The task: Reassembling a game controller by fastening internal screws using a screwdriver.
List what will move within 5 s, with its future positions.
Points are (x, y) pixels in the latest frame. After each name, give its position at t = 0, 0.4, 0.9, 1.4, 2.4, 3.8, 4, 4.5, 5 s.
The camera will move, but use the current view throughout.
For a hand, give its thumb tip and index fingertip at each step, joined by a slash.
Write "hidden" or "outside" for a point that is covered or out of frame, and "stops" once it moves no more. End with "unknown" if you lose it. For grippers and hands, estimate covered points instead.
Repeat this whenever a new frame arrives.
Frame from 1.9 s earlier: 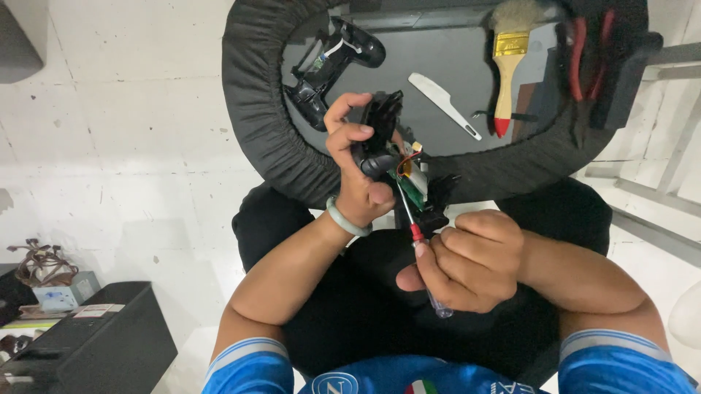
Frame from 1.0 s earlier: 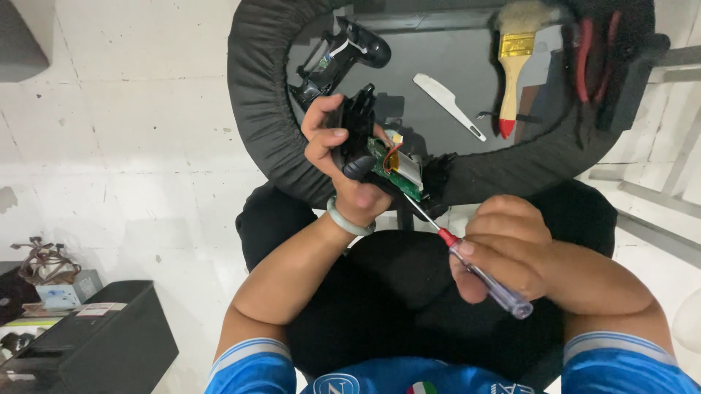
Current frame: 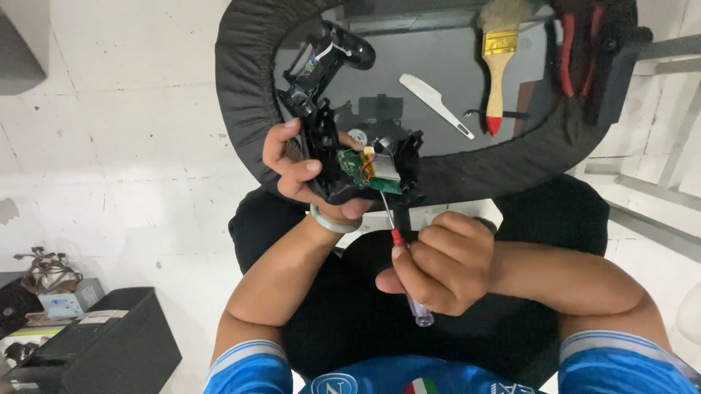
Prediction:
opened black game controller with green circuit board: (368, 164) (367, 163) (360, 147) (362, 144) (365, 131) (370, 123) (372, 136) (375, 134) (376, 131)
screwdriver with clear handle and red collar: (398, 238) (399, 229) (392, 215) (403, 203) (435, 169) (448, 147) (445, 184) (464, 152) (453, 159)
left hand: (360, 219)/(313, 169) (359, 213)/(313, 162) (344, 176)/(308, 136) (324, 154)/(311, 119) (337, 145)/(308, 96) (352, 130)/(301, 100) (346, 148)/(295, 125) (361, 141)/(306, 103) (362, 139)/(312, 106)
right hand: (376, 279)/(389, 258) (381, 266)/(390, 249) (373, 245)/(375, 234) (396, 238)/(395, 218) (456, 189)/(451, 170) (486, 162)/(464, 142) (484, 214)/(461, 186) (511, 169)/(489, 147) (494, 174)/(472, 156)

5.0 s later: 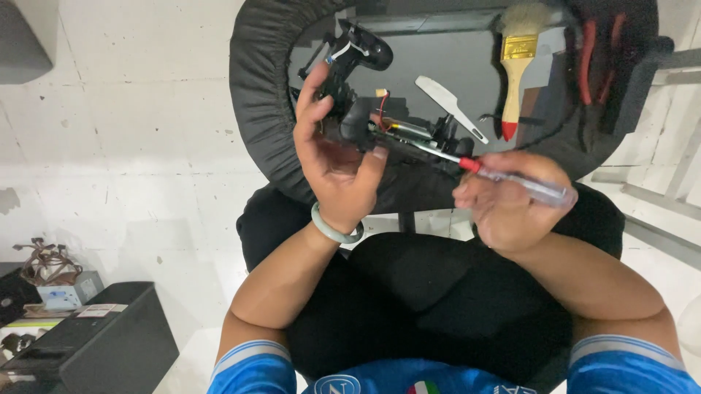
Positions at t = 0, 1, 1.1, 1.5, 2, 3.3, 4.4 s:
opened black game controller with green circuit board: (394, 134) (392, 144) (393, 143) (402, 133) (404, 135) (386, 140) (378, 150)
screwdriver with clear handle and red collar: (469, 164) (432, 212) (431, 210) (449, 186) (457, 175) (415, 226) (453, 201)
left hand: (379, 141)/(331, 106) (384, 167)/(341, 136) (385, 164)/(340, 136) (390, 152)/(351, 113) (392, 154)/(351, 124) (371, 155)/(322, 87) (347, 142)/(346, 79)
right hand: (510, 181)/(488, 161) (420, 248)/(432, 228) (418, 245)/(429, 229) (444, 221)/(453, 191) (462, 193)/(474, 170) (401, 257)/(409, 241) (451, 223)/(462, 210)

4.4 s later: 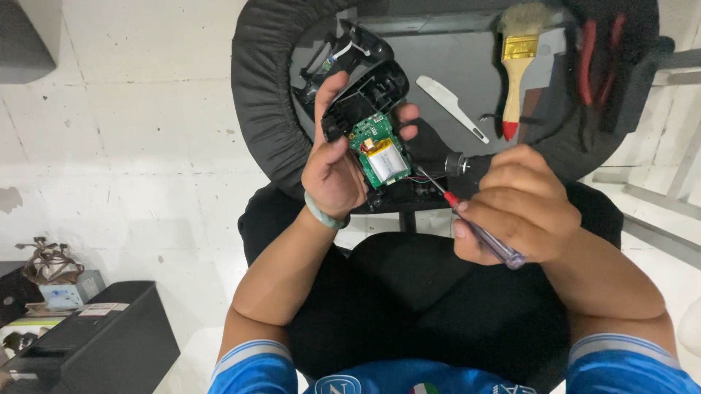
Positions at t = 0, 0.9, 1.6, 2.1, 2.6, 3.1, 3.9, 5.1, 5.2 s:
opened black game controller with green circuit board: (378, 149) (371, 151) (362, 141) (362, 145) (353, 136) (344, 130) stops
screwdriver with clear handle and red collar: (451, 199) (437, 199) (438, 191) (427, 192) (422, 186) (417, 180) (414, 163) (422, 158) (422, 156)
left hand: (347, 141)/(346, 78) (337, 145)/(333, 90) (326, 136)/(318, 78) (328, 144)/(314, 87) (319, 133)/(301, 75) (302, 122)/(278, 58) (303, 124)/(266, 54) (300, 139)/(252, 63) (301, 138)/(251, 64)
right hand: (450, 220)/(461, 207) (436, 229)/(443, 213) (444, 214)/(448, 203) (429, 219)/(431, 207) (428, 209)/(429, 203) (424, 199)/(423, 188) (425, 179)/(424, 169) (449, 174)/(430, 157) (450, 169)/(430, 153)

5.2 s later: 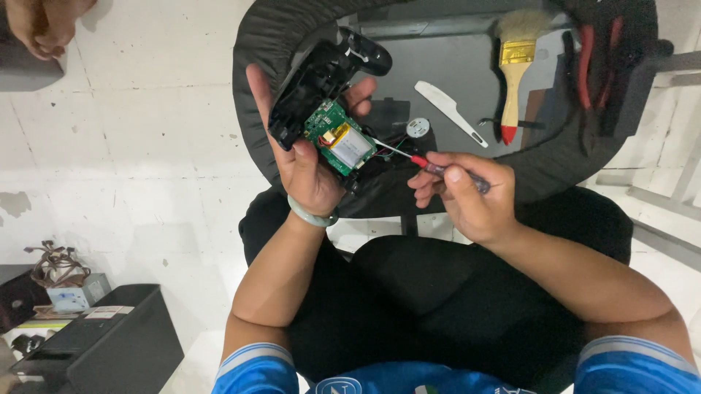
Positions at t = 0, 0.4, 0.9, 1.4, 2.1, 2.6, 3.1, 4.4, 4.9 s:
opened black game controller with green circuit board: (338, 137) (358, 146) (377, 160) (385, 166) (389, 171) (392, 165) (373, 151) (364, 152) (389, 148)
screwdriver with clear handle and red collar: (421, 161) (436, 225) (453, 194) (463, 184) (469, 189) (457, 184) (442, 156) (439, 151) (444, 141)
left hand: (300, 145)/(252, 73) (320, 139)/(303, 62) (346, 142)/(354, 67) (353, 150)/(370, 72) (358, 153)/(379, 77) (365, 154)/(377, 79) (345, 136)/(351, 63) (329, 133)/(345, 61) (372, 135)/(382, 68)
right hand: (449, 174)/(429, 158) (432, 256)/(434, 244) (469, 217)/(465, 198) (496, 197)/(478, 184) (505, 203)/(485, 187) (475, 203)/(466, 183) (468, 167)/(448, 150) (467, 157)/(443, 145) (457, 146)/(458, 134)

